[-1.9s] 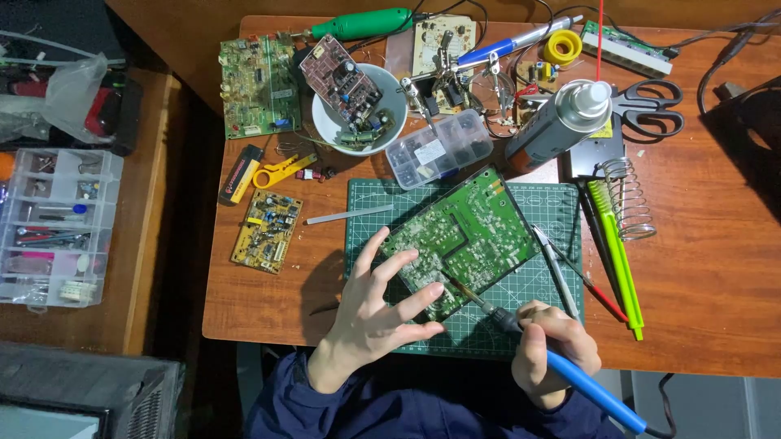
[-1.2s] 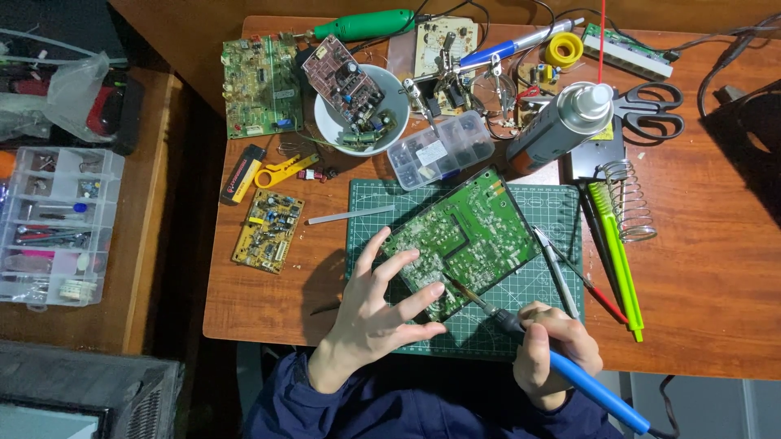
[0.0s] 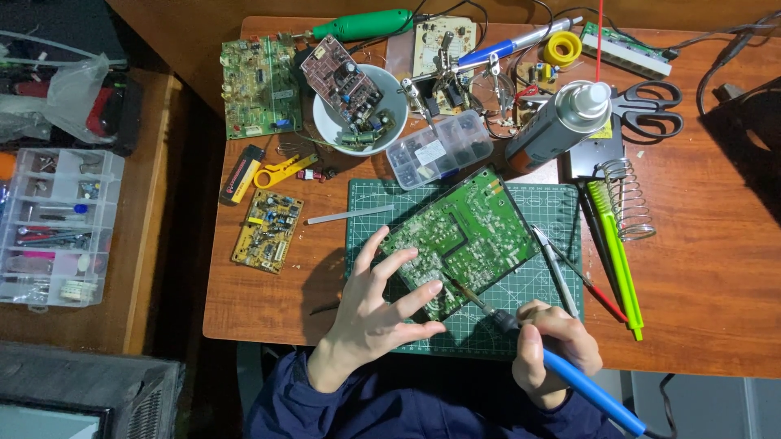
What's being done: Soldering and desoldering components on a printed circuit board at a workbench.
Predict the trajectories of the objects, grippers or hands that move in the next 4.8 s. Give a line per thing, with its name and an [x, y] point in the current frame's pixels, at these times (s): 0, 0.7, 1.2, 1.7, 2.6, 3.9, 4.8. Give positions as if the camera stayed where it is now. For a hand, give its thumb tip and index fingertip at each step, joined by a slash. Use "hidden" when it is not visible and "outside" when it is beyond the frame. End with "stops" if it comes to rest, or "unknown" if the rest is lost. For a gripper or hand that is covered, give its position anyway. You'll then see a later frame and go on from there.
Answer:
right hand: [529, 326]/[532, 333] [527, 325]/[525, 330] [528, 325]/[529, 331] [537, 332]/[535, 338] [525, 331]/[523, 338] stops

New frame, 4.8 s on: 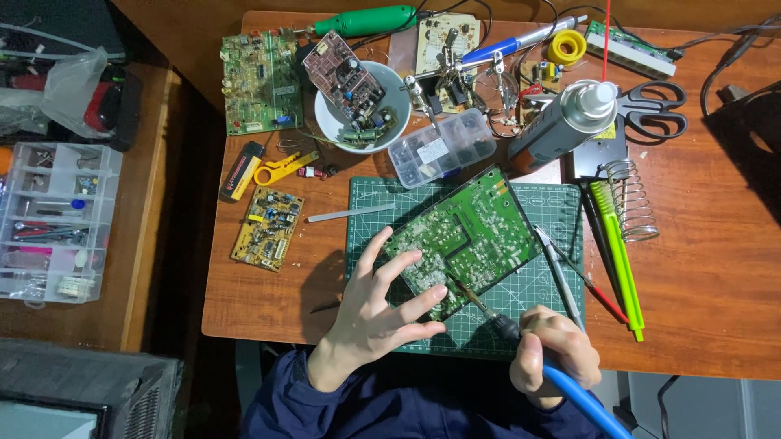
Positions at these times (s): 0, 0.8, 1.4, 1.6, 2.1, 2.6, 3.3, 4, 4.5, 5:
right hand: [531, 338]/[529, 343] [527, 333]/[526, 336] [514, 331]/[517, 334] [516, 332]/[519, 334] [517, 333]/[519, 335] [519, 332]/[520, 335] [514, 330]/[516, 334] [517, 333]/[516, 337] [520, 332]/[520, 337] [525, 331]/[525, 333]

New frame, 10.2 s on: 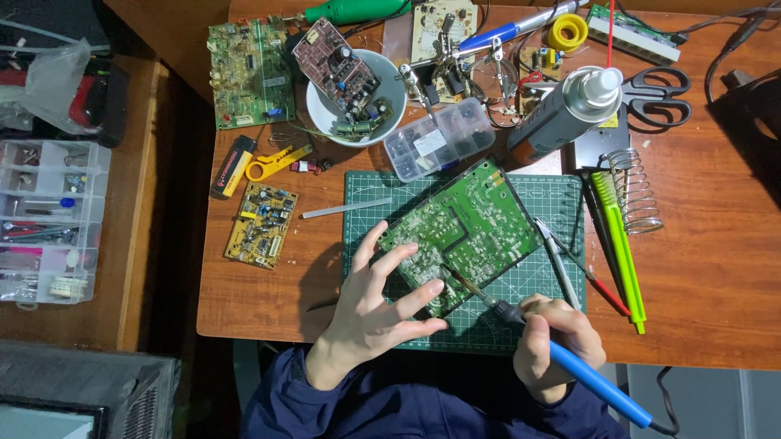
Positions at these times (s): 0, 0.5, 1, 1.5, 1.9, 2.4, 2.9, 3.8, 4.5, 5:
blue soldering iron: [550, 348] [550, 346] [555, 346] [546, 347] [544, 347] [548, 353] [578, 348] [599, 321] [679, 345] [660, 289]
large green circuit board: [459, 238] [458, 237] [461, 238] [462, 237] [463, 236] [462, 237] [463, 239] [464, 241] [474, 249] [470, 245]
left hand: [450, 316]/[439, 283] [451, 317]/[439, 283] [450, 313]/[441, 290] [448, 312]/[442, 293] [447, 311]/[442, 292] [447, 311]/[441, 292] [450, 316]/[439, 278] [448, 320]/[429, 257] [448, 322]/[434, 284] [454, 314]/[442, 281]
right hand: [538, 317]/[535, 321] [540, 317]/[537, 320] [539, 318]/[538, 321] [531, 321]/[532, 322] [530, 321]/[531, 325] [536, 325]/[535, 328] [580, 330]/[569, 321] [579, 313]/[580, 300] [690, 339]/[691, 326] [657, 275]/[672, 262]

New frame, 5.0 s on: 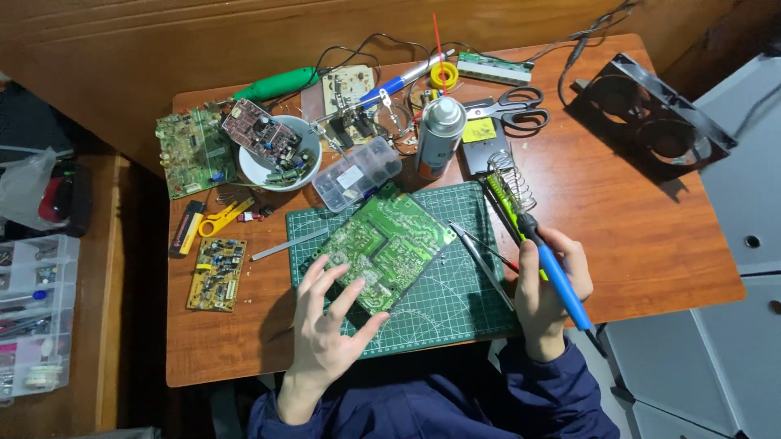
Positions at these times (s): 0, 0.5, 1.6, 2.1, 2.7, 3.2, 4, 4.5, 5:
blue soldering iron: [544, 255] [513, 230] stops
large green circuit board: [384, 250] [383, 244] [387, 248] [382, 248] [384, 229] stops
silver craft knife: [486, 270] [486, 270] [479, 256] [471, 258] [471, 258] [479, 241] [439, 312] [490, 331] [462, 351]
translucent glue stick: [289, 244] [289, 244] [289, 244] [289, 244] [289, 244] [289, 244] [317, 258] [403, 309] [405, 305]
left hand: [388, 313]/[362, 283] [390, 310]/[360, 272] [387, 315]/[337, 247] [390, 312]/[339, 247] [366, 287]/[320, 240] [312, 307]/[304, 297] [305, 262]/[302, 258] [390, 314]/[389, 309] [388, 307]/[395, 307]
right hand: [530, 242]/[541, 230] [503, 234]/[523, 208] [465, 267]/[478, 247] [467, 265]/[476, 262] [468, 265]/[478, 261] [476, 262]/[471, 241] [425, 310]/[434, 293] [456, 297]/[446, 300] [422, 327]/[435, 332]

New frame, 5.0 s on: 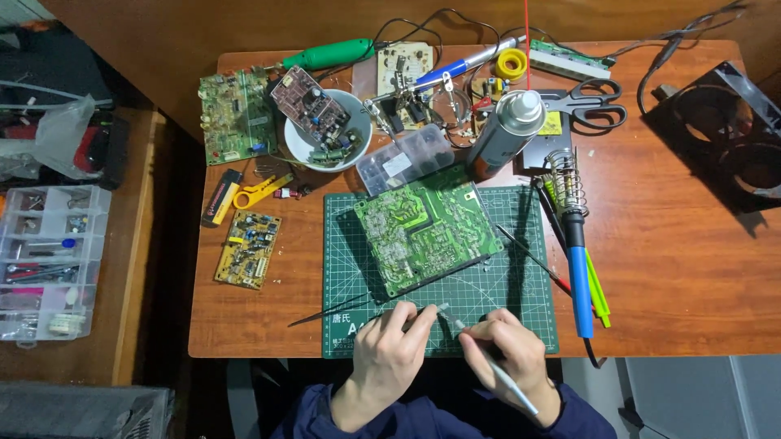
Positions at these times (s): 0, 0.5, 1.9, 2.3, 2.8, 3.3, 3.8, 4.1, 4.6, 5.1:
silver craft knife: [494, 366] [480, 373] [479, 371] [478, 368] [470, 367] [475, 368] [478, 365] [484, 366] [504, 366] [491, 368]
left hand: [424, 311]/[432, 312] [431, 310]/[432, 316] [438, 311]/[434, 325] [438, 313]/[436, 324] [438, 314]/[439, 316] [438, 312]/[432, 326] [438, 313]/[434, 312] [444, 312]/[440, 315] stops
right hand: [458, 337]/[471, 345] [454, 337]/[465, 349] [455, 336]/[469, 353] [454, 331]/[469, 349] [448, 325]/[463, 346] [454, 331]/[470, 345] [461, 333]/[458, 329] [471, 339]/[464, 337] [477, 329]/[480, 329] [468, 337]/[483, 349]

